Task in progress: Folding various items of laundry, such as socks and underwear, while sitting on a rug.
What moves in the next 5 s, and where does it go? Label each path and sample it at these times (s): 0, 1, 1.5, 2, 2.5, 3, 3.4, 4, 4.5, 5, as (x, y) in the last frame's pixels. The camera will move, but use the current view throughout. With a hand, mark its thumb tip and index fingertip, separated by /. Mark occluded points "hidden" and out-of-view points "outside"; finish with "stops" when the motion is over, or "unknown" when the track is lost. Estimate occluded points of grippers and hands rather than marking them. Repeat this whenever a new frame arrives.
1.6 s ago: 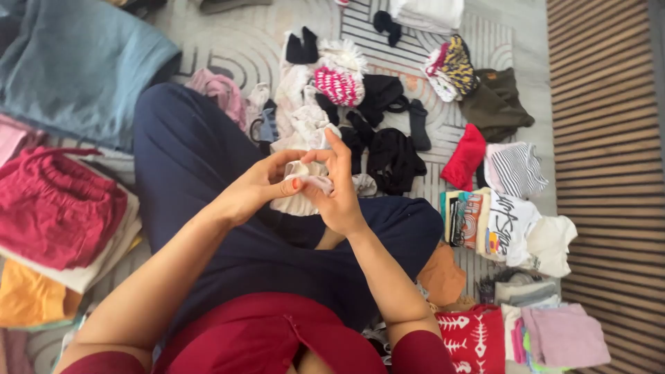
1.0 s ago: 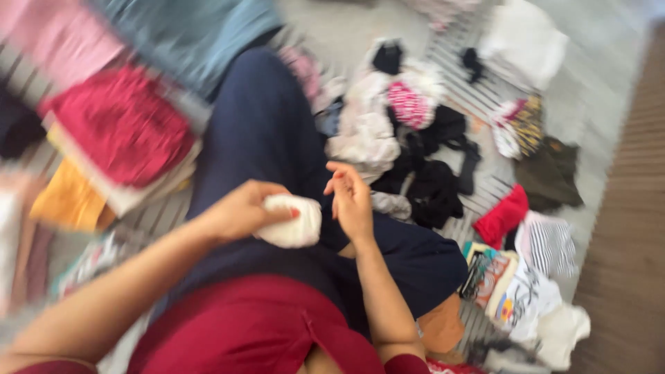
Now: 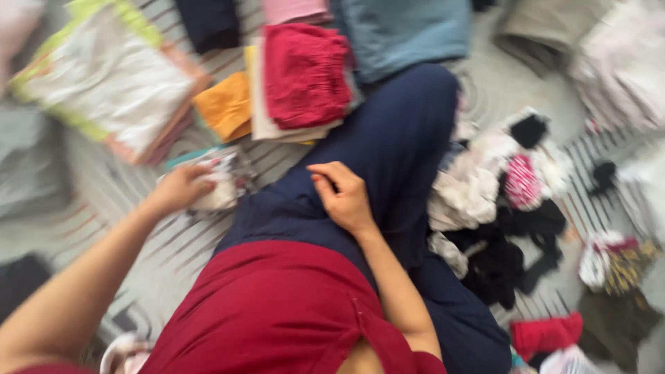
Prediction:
white and pale pink fringed towel: (473, 187) (543, 189) (607, 215) (607, 215) (584, 211) outside outside outside outside outside
white underwear: (462, 115) (462, 115) (491, 144) (488, 161) (512, 180) stops
pink underwear: hidden hidden (456, 153) (500, 147) hidden hidden hidden (489, 159) stops
light grey bear-print sock: (449, 252) (449, 252) (446, 234) (480, 216) (497, 241) stops
left hand: (210, 188)/(212, 176) (473, 128)/(486, 114) (476, 160)/(474, 146) (472, 169)/(491, 156) (516, 175)/(521, 168) (561, 224)/(572, 212) outside outside outside (513, 263)/(539, 259)
right hand: (317, 177)/(312, 169) (530, 236)/(541, 227) (457, 244)/(486, 222) (484, 227)/(514, 217) (558, 266)/(568, 270) (561, 314)/(561, 303) (623, 332)/outside outside (542, 328)/(614, 329) outside

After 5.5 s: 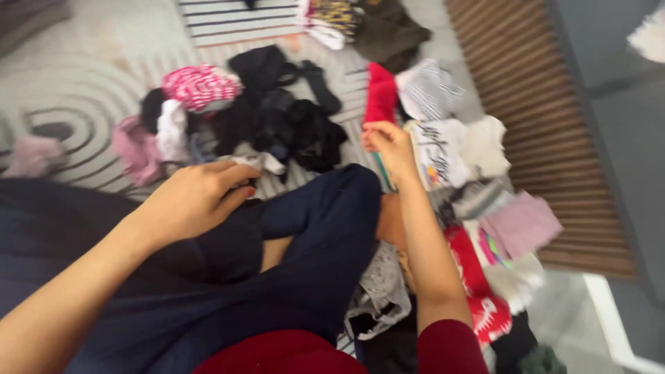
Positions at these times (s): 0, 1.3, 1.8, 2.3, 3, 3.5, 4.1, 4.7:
pink and white knitted cloth: (201, 86) (183, 99) (274, 220) (376, 195) (338, 234) (332, 225) (284, 222) (325, 87)
left hand: (248, 194)/(253, 178) (198, 170)/(190, 156) (273, 213)/(263, 198) (293, 179)/(307, 165) (289, 235)/(297, 233) (292, 250)/(278, 221) (321, 241)/(316, 230) (278, 203)/(277, 181)
right hand: (372, 132)/(366, 128) (234, 110)/(235, 106) (324, 185)/(301, 164) (421, 182)/(432, 165) (391, 230)/(392, 223) (336, 265)/(345, 232) (334, 222)/(315, 217) (348, 90)/(350, 79)

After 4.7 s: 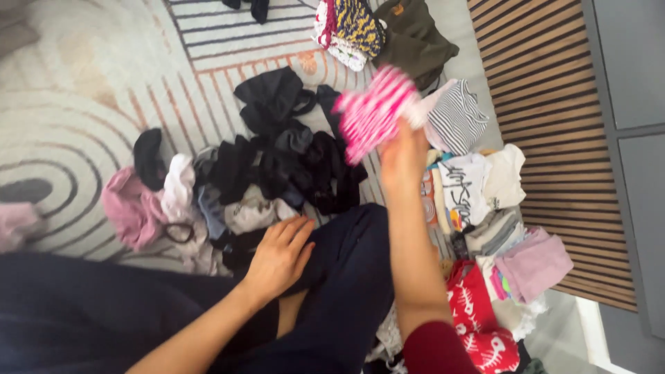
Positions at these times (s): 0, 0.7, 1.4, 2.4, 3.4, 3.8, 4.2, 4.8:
white underwear: (179, 189) (179, 189) (179, 189) (319, 321) (377, 195) (293, 224) (295, 187) (294, 253)
left hand: (311, 246)/(312, 222) (305, 221)/(306, 205) (304, 227)/(305, 215) (320, 289)/(330, 287) (115, 320)/(133, 265) (210, 231)/(166, 232) (260, 273)/(222, 243) (277, 303)/(255, 217)
right hand: (401, 115)/(404, 101) (300, 28)/outside (221, 161)/(199, 131) (358, 311)/(348, 299) (484, 226)/(506, 216) (359, 208)/(365, 192) (328, 203)/(386, 161) (359, 239)/(323, 227)

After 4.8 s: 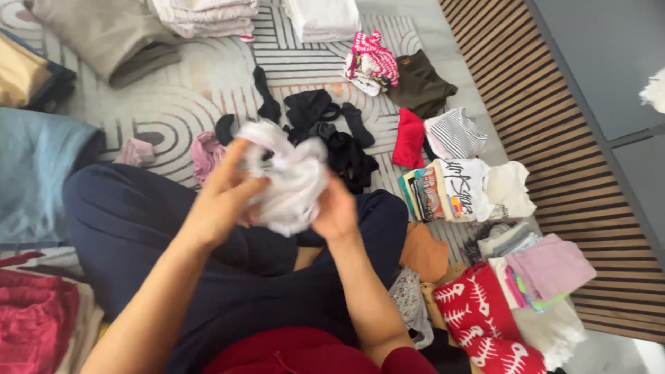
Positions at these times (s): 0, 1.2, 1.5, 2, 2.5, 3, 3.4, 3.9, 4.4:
white underwear: (283, 182) (285, 184) (270, 194) (276, 199) (317, 105) (287, 211) (306, 141) (297, 167) (294, 224)
left hand: (265, 184)/(258, 135) (240, 190)/(243, 189) (211, 164)/(222, 161) (230, 172)/(234, 172) (196, 107)/(196, 86) (233, 189)/(226, 171) (255, 145)/(242, 107) (273, 203)/(276, 167) (273, 230)/(266, 219)
right hand: (327, 176)/(304, 168) (356, 175)/(356, 175) (362, 200)/(351, 202) (373, 192)/(371, 180) (397, 150)/(394, 141) (359, 230)/(358, 227) (368, 185)/(374, 177) (338, 182)/(353, 167) (335, 207)/(304, 176)

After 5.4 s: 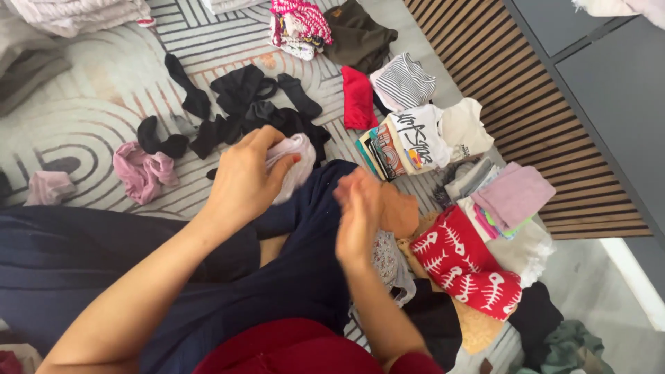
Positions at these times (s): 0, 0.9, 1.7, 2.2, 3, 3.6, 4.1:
white underwear: (293, 164) (283, 201) (206, 189) outside (1, 139) stops
pink underwear: (143, 171) (143, 171) (143, 171) (143, 171) (143, 171) (143, 171) (162, 194)
pale pink sock: (49, 188) (49, 188) (49, 188) (49, 188) (59, 185) (177, 129) (163, 150)
light grey bear-print sock: (233, 185) (233, 185) (233, 185) (233, 185) (198, 166) (236, 108) (238, 126)
blue striped sock: hidden hidden hidden hidden hidden (212, 118) (192, 146)
left hand: (296, 160)/(283, 145) (260, 174)/(273, 184) (218, 182)/(232, 182) (20, 130)/outside (81, 216)/(49, 216) (186, 180)/(170, 160) (150, 190)/(151, 191)
right hand: (357, 185)/(360, 169) (315, 182)/(295, 172) (231, 177)/(230, 163) (221, 185)/(217, 181) (214, 204)/(212, 172) (267, 157)/(287, 135) (265, 178)/(263, 174)

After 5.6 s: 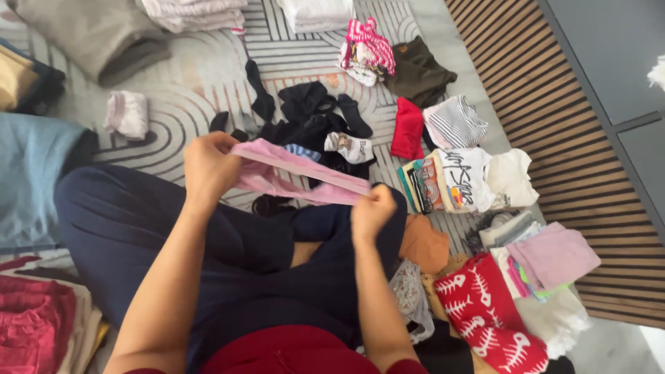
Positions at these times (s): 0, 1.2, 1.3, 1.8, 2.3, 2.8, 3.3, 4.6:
pink underwear: (296, 175) (296, 170) (313, 134) (329, 204) (399, 156) (362, 223) (362, 218) (366, 214)
left hand: (248, 151)/(246, 147) (233, 141)/(234, 102) (227, 96)/(213, 39) (283, 234)/(286, 227) (335, 138)/(352, 120) (321, 255)/(332, 240) (332, 249)/(334, 245) (332, 229)/(344, 241)
right hand: (364, 193)/(367, 200) (355, 164)/(353, 144) (408, 145)/(418, 114) (378, 209)/(372, 195) (477, 167)/(485, 147) (391, 280)/(398, 257) (374, 263)/(374, 251) (379, 233)/(393, 203)

